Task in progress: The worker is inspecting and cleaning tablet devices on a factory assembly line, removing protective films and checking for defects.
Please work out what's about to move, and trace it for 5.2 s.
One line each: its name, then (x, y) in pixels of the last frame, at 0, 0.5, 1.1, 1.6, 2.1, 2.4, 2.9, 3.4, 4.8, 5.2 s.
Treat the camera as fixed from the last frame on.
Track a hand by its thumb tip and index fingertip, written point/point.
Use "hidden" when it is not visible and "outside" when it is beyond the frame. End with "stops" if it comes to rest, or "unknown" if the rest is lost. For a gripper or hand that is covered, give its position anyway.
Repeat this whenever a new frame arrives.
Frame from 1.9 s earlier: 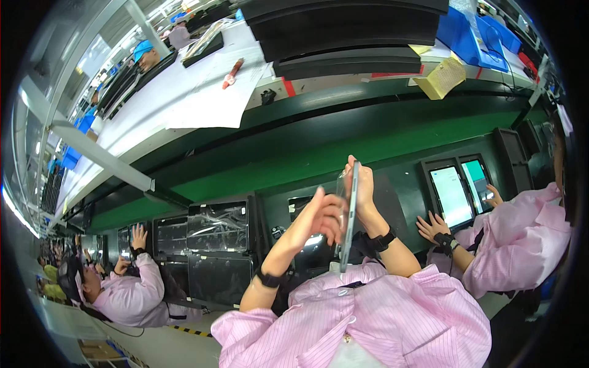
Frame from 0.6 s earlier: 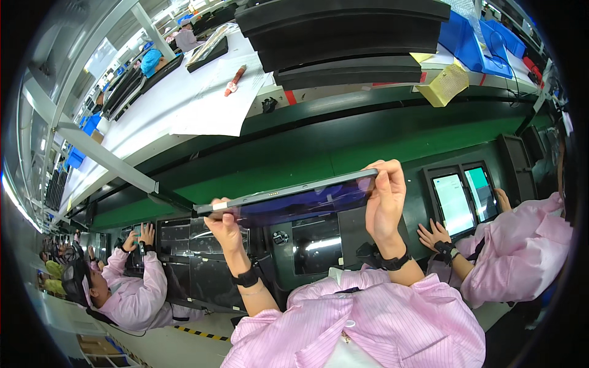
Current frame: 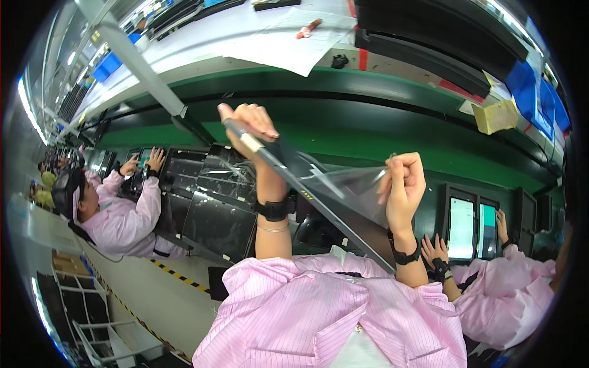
gray tablet with clear protective film: (313, 195) (340, 204) (288, 215) (294, 219) (352, 208) (375, 203) (383, 192) (331, 170) (367, 218) (321, 226)
left hand: (216, 110)/(253, 128) (244, 105)/(283, 136) (220, 132)/(231, 131) (234, 134)/(243, 133) (291, 78)/(321, 119) (316, 75)/(344, 119) (303, 89)/(326, 107) (328, 157)/(333, 159) (284, 107)/(314, 140) (252, 141)/(268, 146)
right hand: (396, 159)/(392, 165) (374, 141)/(369, 149) (323, 117)/(328, 127) (324, 112)/(329, 122) (359, 136)/(355, 142) (356, 140)/(353, 149) (383, 133)/(376, 140) (394, 141)/(386, 146) (420, 313)/(431, 292) (394, 271)/(395, 264)

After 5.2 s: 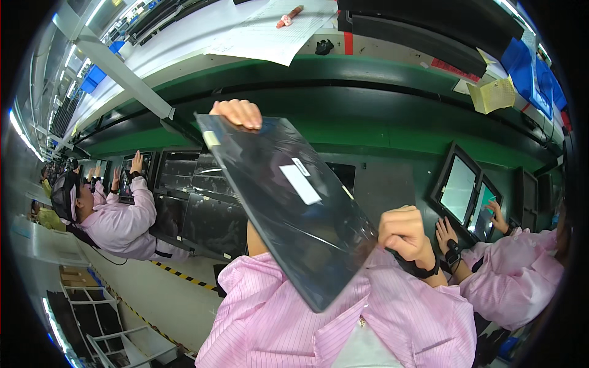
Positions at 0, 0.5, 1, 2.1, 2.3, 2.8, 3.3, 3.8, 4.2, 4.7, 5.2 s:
gray tablet with clear protective film: (293, 202) (282, 200) (264, 175) (323, 188) (332, 177) (322, 189) (324, 197) (322, 212) (311, 190) (342, 184) (391, 183)
gray tablet with clear protective film: (342, 178) (342, 178) (342, 178) (342, 178) (342, 178) (342, 178) (342, 178) (342, 178) (335, 186) (328, 193) (323, 198)
left hand: (220, 120)/(236, 125) (219, 149)/(228, 141) (235, 132)/(243, 122) (256, 234)/(275, 210) (277, 224)/(285, 206) (284, 208)/(299, 197) (290, 215)/(291, 209) (306, 222)/(302, 214) (291, 189)/(301, 200) (278, 187)/(291, 207) (311, 216)/(310, 207)
right hand: (379, 251)/(381, 244) (376, 218)/(359, 211) (373, 206)/(353, 198) (404, 149)/(382, 154) (399, 162)/(379, 161) (382, 201)/(353, 182) (409, 211)/(349, 203) (434, 241)/(375, 223) (397, 179)/(384, 178) (398, 186)/(381, 180) (417, 188)/(417, 197)

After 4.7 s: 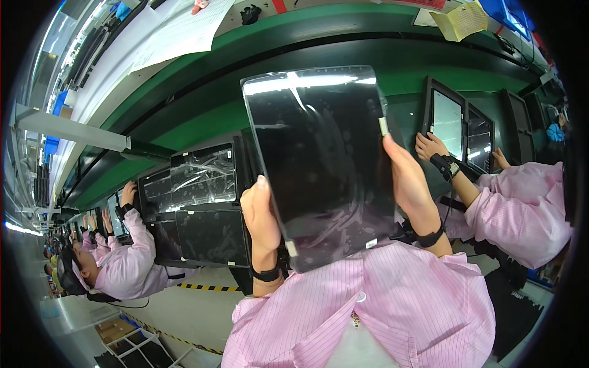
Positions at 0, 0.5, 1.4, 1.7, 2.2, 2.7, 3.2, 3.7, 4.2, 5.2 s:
gray tablet with clear protective film: (320, 166) (382, 144) stops
gray tablet with clear protective film: (309, 163) (311, 169) (332, 168) (330, 168) (355, 151) (359, 164) (333, 158) (357, 143) (386, 169) (381, 159)
left hand: (254, 180)/(276, 195) (304, 191)/(300, 181) (335, 190)/(326, 180) (351, 190)/(351, 180) (359, 217)/(360, 209) (318, 209)/(316, 158) (303, 166)/(297, 151) (333, 192)/(336, 191) (347, 180)/(348, 192) (325, 198)/(321, 208)
right hand: (389, 139)/(368, 136) (408, 131)/(410, 140) (331, 146)/(332, 149) (333, 149)/(317, 154) (354, 120)/(327, 122) (349, 108)/(340, 120) (383, 125)/(370, 129) (374, 116)/(365, 126) (331, 138)/(331, 144) (347, 124)/(339, 133)

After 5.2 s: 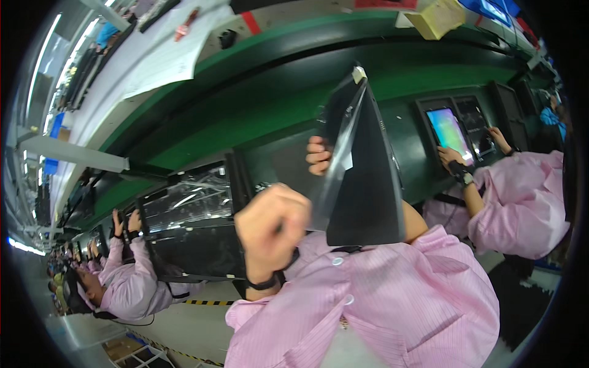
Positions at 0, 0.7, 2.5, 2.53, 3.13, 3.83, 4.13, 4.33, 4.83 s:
gray tablet with clear protective film: (361, 166) (329, 176) (362, 170) (363, 170) (362, 169) (381, 166) (384, 165) (369, 155) (323, 169)
left hand: (301, 209)/(299, 219) (320, 192)/(324, 202) (382, 227)/(387, 223) (382, 226)/(386, 221) (380, 230)/(383, 234) (350, 229)/(346, 213) (333, 230)/(328, 219) (314, 240)/(298, 208) (310, 225)/(295, 162)
right hand: (330, 133)/(322, 143) (336, 116)/(331, 131) (330, 141)/(324, 144) (330, 140)/(324, 144) (333, 132)/(326, 135) (329, 132)/(321, 135) (357, 123)/(350, 125) (358, 118)/(348, 120) (350, 134)/(344, 139)

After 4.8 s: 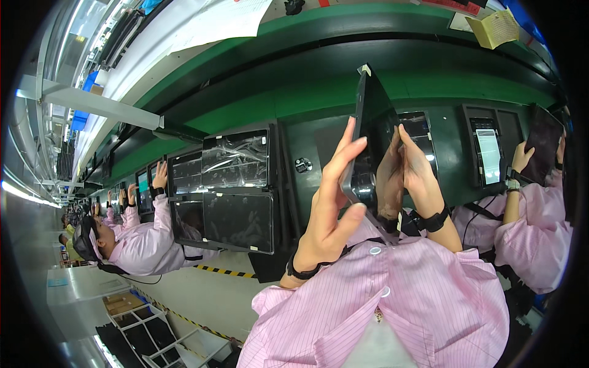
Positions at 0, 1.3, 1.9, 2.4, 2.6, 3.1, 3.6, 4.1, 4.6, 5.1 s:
gray tablet with clear protective film: (375, 155) (372, 183) (366, 171) (364, 172) (362, 171) (345, 172) (353, 177) (342, 161) (352, 155) (353, 166)
left hand: (367, 206)/(360, 140) (332, 170)/(325, 157) (323, 169)/(312, 175) (326, 173)/(314, 174) (330, 173)/(315, 173) (294, 142)/(299, 129) (319, 197)/(319, 167) (323, 155)/(320, 149) (312, 157)/(320, 144) (305, 166)/(315, 154)
right hand: (401, 126)/(394, 131) (418, 197)/(431, 186) (452, 165)/(424, 147) (452, 155)/(421, 150) (451, 150)/(419, 148) (376, 143)/(370, 144) (393, 149)/(399, 155) (363, 172)/(364, 164) (387, 138)/(389, 141) (386, 145)/(392, 150)

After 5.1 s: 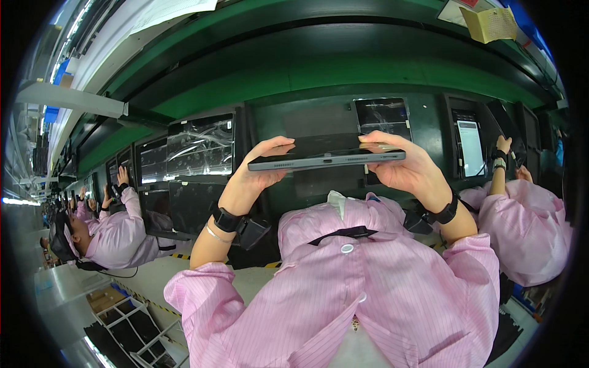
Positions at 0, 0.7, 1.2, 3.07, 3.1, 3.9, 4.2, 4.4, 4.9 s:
gray tablet with clear protective film: (384, 133) (384, 133) (384, 133) (410, 152) (413, 153) (430, 176) (436, 180) (422, 250) (481, 226)
gray tablet with clear protective film: (327, 154) (327, 154) (324, 150) (311, 167) (308, 166) (299, 184) (284, 180) (234, 232) (320, 230)
black foam tray: (345, 133) (345, 133) (345, 133) (361, 158) (361, 157) (379, 182) (368, 168) (332, 217) (379, 202)
left hand: (273, 153)/(285, 139) (305, 153)/(297, 146) (300, 345)/(313, 346) (288, 183)/(279, 181) (281, 187)/(272, 184) (270, 222)/(255, 208) (275, 216)/(255, 191) (268, 216)/(258, 202) (279, 204)/(263, 192)
right hand: (365, 132)/(373, 138) (348, 164)/(360, 163) (298, 166)/(291, 148) (425, 182)/(426, 180) (427, 186)/(429, 182) (457, 226)/(456, 216) (428, 228)/(437, 205) (435, 202)/(445, 180) (420, 165)/(420, 143)

